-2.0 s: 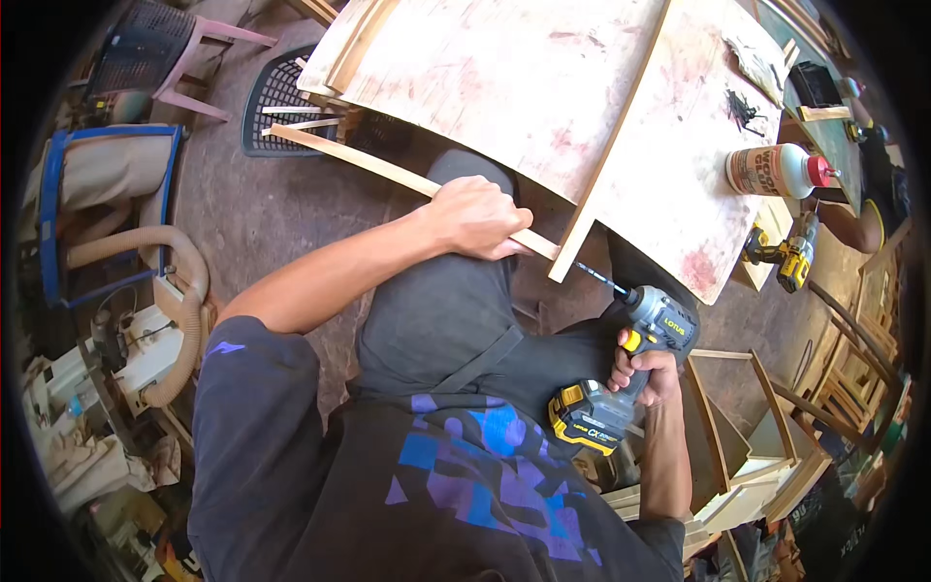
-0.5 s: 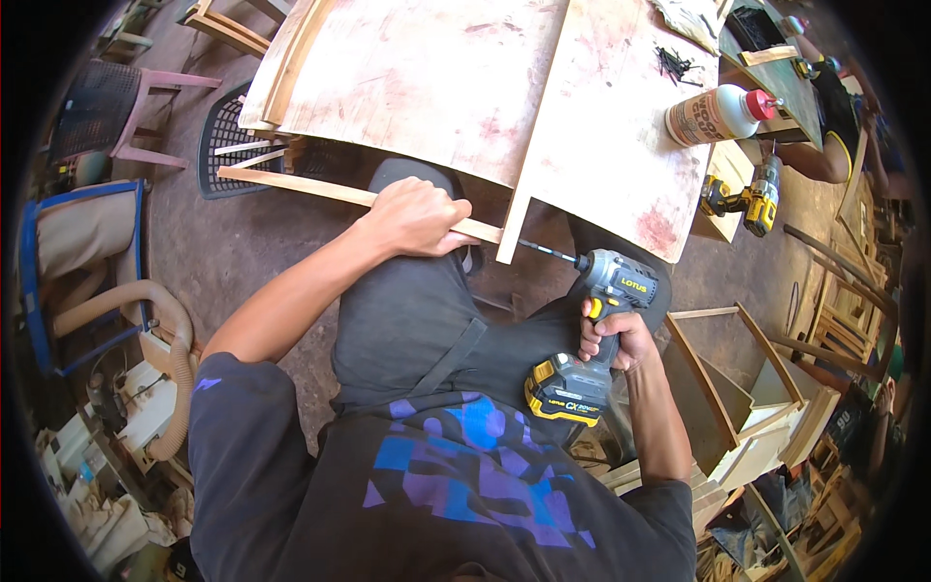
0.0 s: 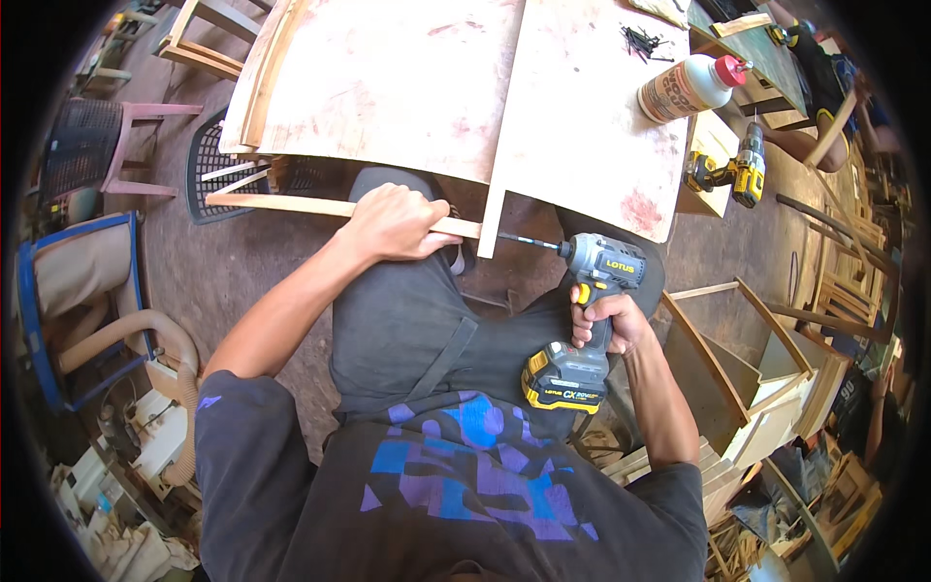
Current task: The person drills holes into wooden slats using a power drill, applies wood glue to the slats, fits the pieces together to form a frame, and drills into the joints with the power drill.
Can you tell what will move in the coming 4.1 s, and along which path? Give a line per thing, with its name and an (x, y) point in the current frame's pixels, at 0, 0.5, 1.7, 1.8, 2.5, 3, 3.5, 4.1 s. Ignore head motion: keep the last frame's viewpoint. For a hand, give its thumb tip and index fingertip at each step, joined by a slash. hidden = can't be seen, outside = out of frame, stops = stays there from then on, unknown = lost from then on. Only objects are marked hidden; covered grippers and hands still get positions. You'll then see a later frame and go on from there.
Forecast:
grey and yellow Lotus impact driver: (594, 306) (597, 306) (687, 191) (678, 189) (606, 333) stops
L-shaped frame of joined wooden slats: (342, 208) (343, 209) (351, 208) (352, 210) (361, 202) (225, 216) (555, 213) (519, 219)
left hand: (454, 240)/(422, 224) (453, 239)/(421, 224) (471, 244)/(444, 224) (467, 245)/(443, 223) (220, 201)/(241, 186) unknown
right hand: (593, 314)/(573, 295) (590, 313)/(570, 295) (654, 142)/(668, 131) (647, 153)/(667, 137) (505, 169)/(534, 147) unknown

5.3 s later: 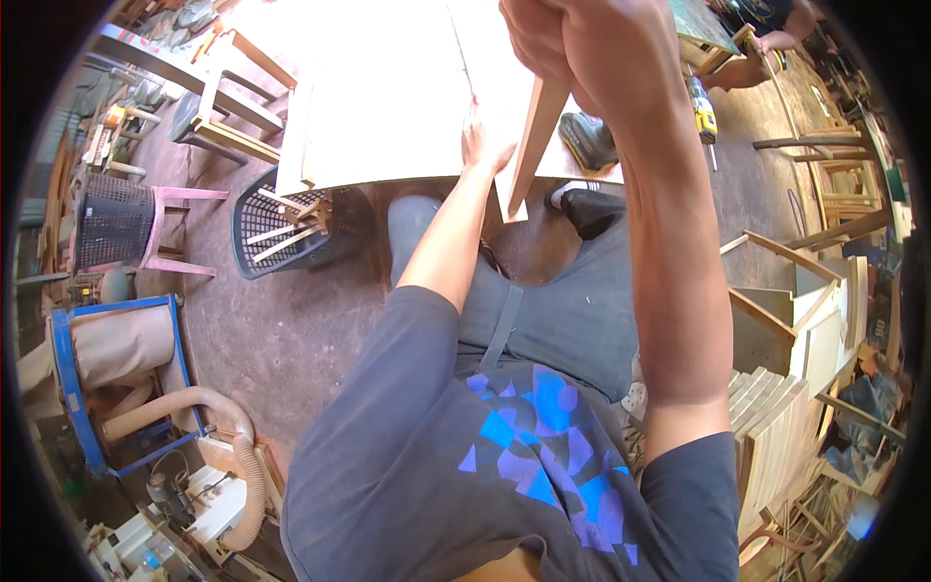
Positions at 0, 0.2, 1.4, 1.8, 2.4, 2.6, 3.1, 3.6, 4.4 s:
L-shaped frame of joined wooden slats: (538, 131) (531, 137) (488, 142) (445, 167) (433, 177) (433, 177) (433, 177) (403, 187) (402, 176)
long wooden slat: (311, 116) (311, 116) (311, 116) (306, 80) (330, 42) (394, 47) (515, 82) (501, 103) (524, 88)
left hand: (508, 131)/(485, 110) (502, 134)/(480, 111) (324, 199)/(329, 198) (314, 148)/(301, 151) (333, 138)/(340, 147) (395, 145)/(408, 147) (431, 185)/(420, 184) (361, 195)/(375, 200) (330, 177)/(347, 187)
right hand: outside outside (655, 37)/(649, 57) (562, 118)/(555, 124) (501, 163)/(485, 166) (525, 197)/(512, 193) (531, 214)/(523, 192) (554, 216)/(539, 196) (570, 184)/(557, 176)

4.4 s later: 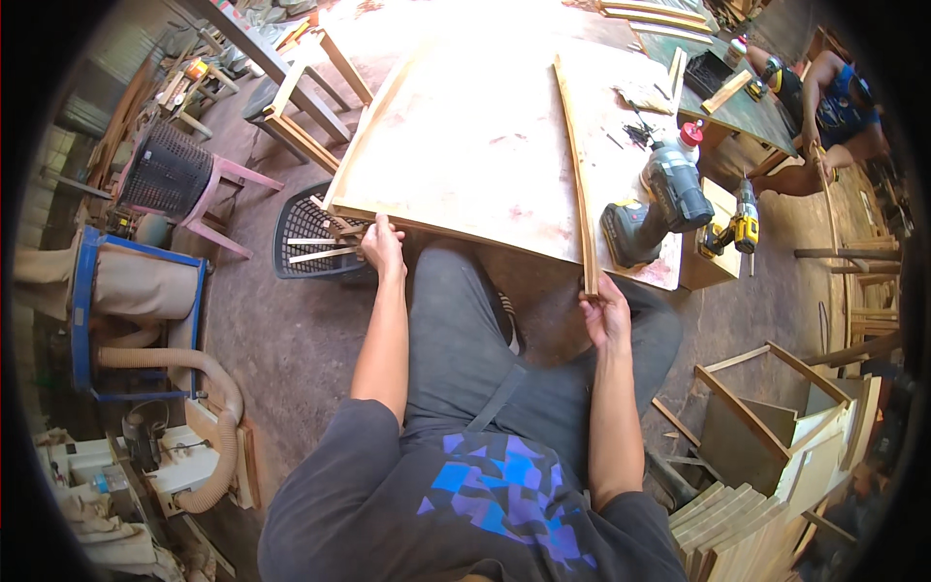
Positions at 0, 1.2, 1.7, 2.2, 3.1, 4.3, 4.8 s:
grey and yellow Lotus impact driver: (660, 211) (660, 211) (660, 211) (666, 208) (639, 374) (673, 373) (673, 369)
black screw: hidden hidden hidden hidden (590, 250) (616, 258) (597, 285)
left hand: (379, 212)/(393, 226) (475, 541)/(494, 566) (696, 476)/(705, 515) (608, 138)/(615, 132) (571, 216)/(576, 220) (578, 279)/(573, 268) (562, 282)/(566, 285)
right hand: (600, 278)/(590, 267) (643, 291)/(636, 291) (686, 243)/(683, 239) (634, 220)/(646, 205) (604, 381)/(627, 359) (676, 373)/(660, 336) (673, 373)/(651, 348)

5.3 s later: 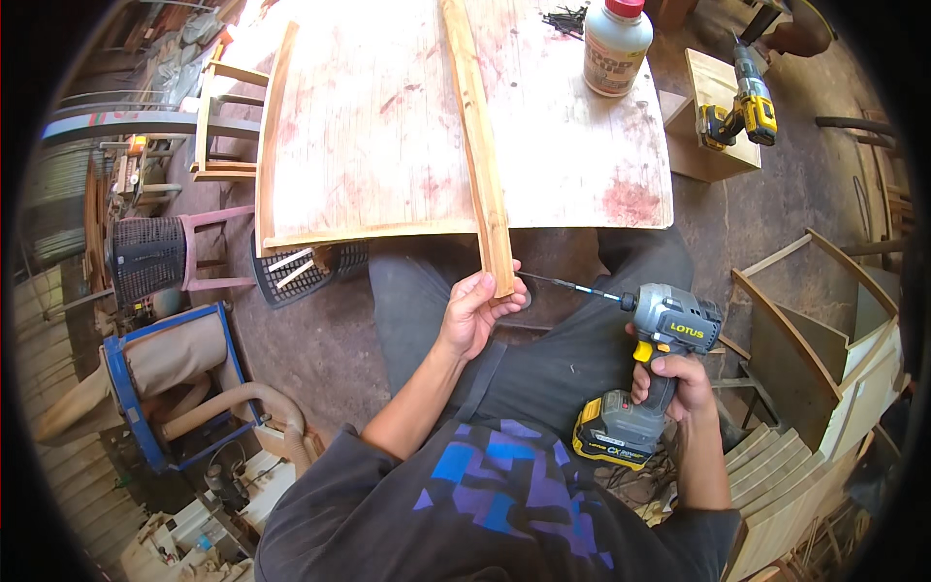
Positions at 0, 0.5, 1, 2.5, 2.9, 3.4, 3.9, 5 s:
grey and yellow Lotus impact driver: (660, 361) (655, 360) (656, 360) (655, 344) (654, 338) (653, 341) (658, 341) (710, 273)
long wooden slat: (479, 143) (480, 152) (476, 159) (468, 147) (464, 137) (463, 139) (465, 141) (477, 103)
black screw: (534, 276) (529, 284) (534, 286) (559, 286) (564, 285) (565, 281) (565, 281) hidden
left hand: (484, 272)/(513, 264) (489, 280)/(515, 271) (492, 283)/(519, 272) (521, 294)/(532, 278) (524, 290)/(532, 272) (524, 286)/(531, 266) (528, 290)/(537, 273) (515, 249)/(527, 248)
right hand: (658, 365)/(631, 330) (653, 366)/(626, 332) (656, 366)/(627, 330) (666, 355)/(643, 338) (666, 349)/(643, 334) (664, 345)/(639, 330) (666, 345)/(641, 332) (685, 292)/(685, 249)

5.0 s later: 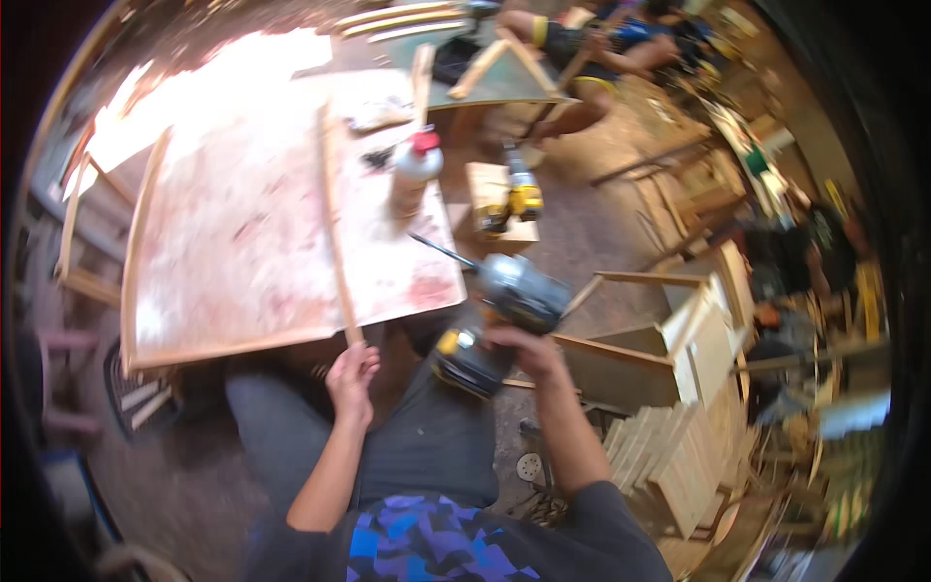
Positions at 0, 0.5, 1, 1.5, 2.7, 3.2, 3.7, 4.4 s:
grey and yellow Lotus impact driver: (506, 313) (455, 237) (462, 242) stops
wood glue bottle with red cap: (415, 175) (415, 175) (415, 175) (415, 175) (405, 413) (366, 406) (343, 394) (350, 395)
left hand: (357, 344)/(366, 344) (343, 366)/(360, 363) (344, 296)/(347, 287) (400, 195)/(397, 159) (308, 345)/(296, 315) (292, 343)/(282, 324) (293, 340)/(280, 325) (303, 336)/(293, 323)
right hand: (493, 333)/(485, 307) (429, 246)/(442, 235) (464, 290)/(475, 274) (420, 343)/(399, 353) (405, 464)/(391, 413) (375, 445)/(363, 400) (339, 438)/(360, 379) (337, 439)/(368, 385)

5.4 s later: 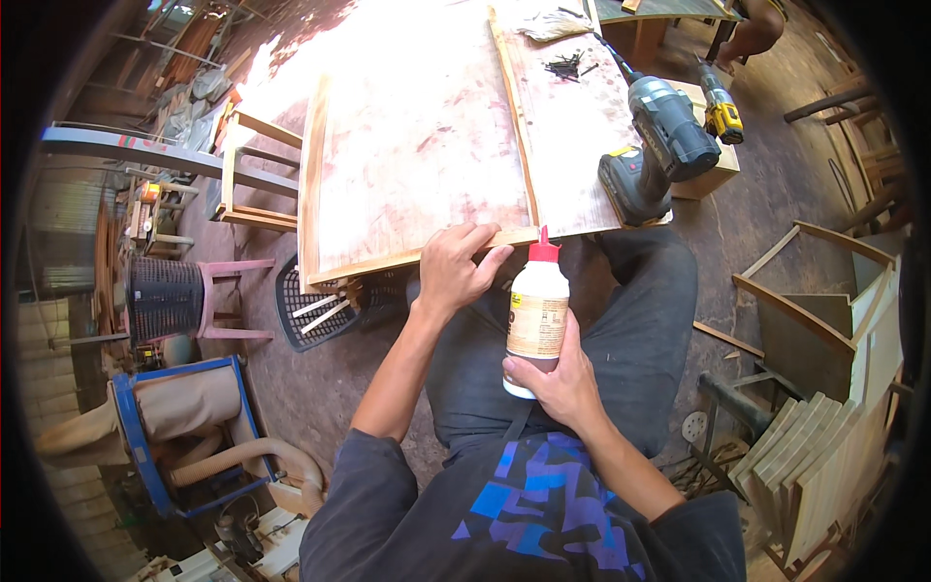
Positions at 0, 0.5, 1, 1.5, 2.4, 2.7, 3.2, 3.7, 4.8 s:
wood glue bottle with red cap: (535, 320) (557, 337) (593, 324) (594, 320) (597, 313) (600, 307) (601, 310) (606, 324) (610, 323)
left hand: (506, 247)/(495, 233) (502, 252)/(493, 236) (489, 262)/(481, 245) stops
right hand: (510, 362)/(559, 305) (543, 382)/(573, 317) (604, 367)/(600, 300) (610, 362)/(608, 295) (618, 363)/(619, 286) (619, 355)/(620, 282) (619, 354)/(615, 289) stops

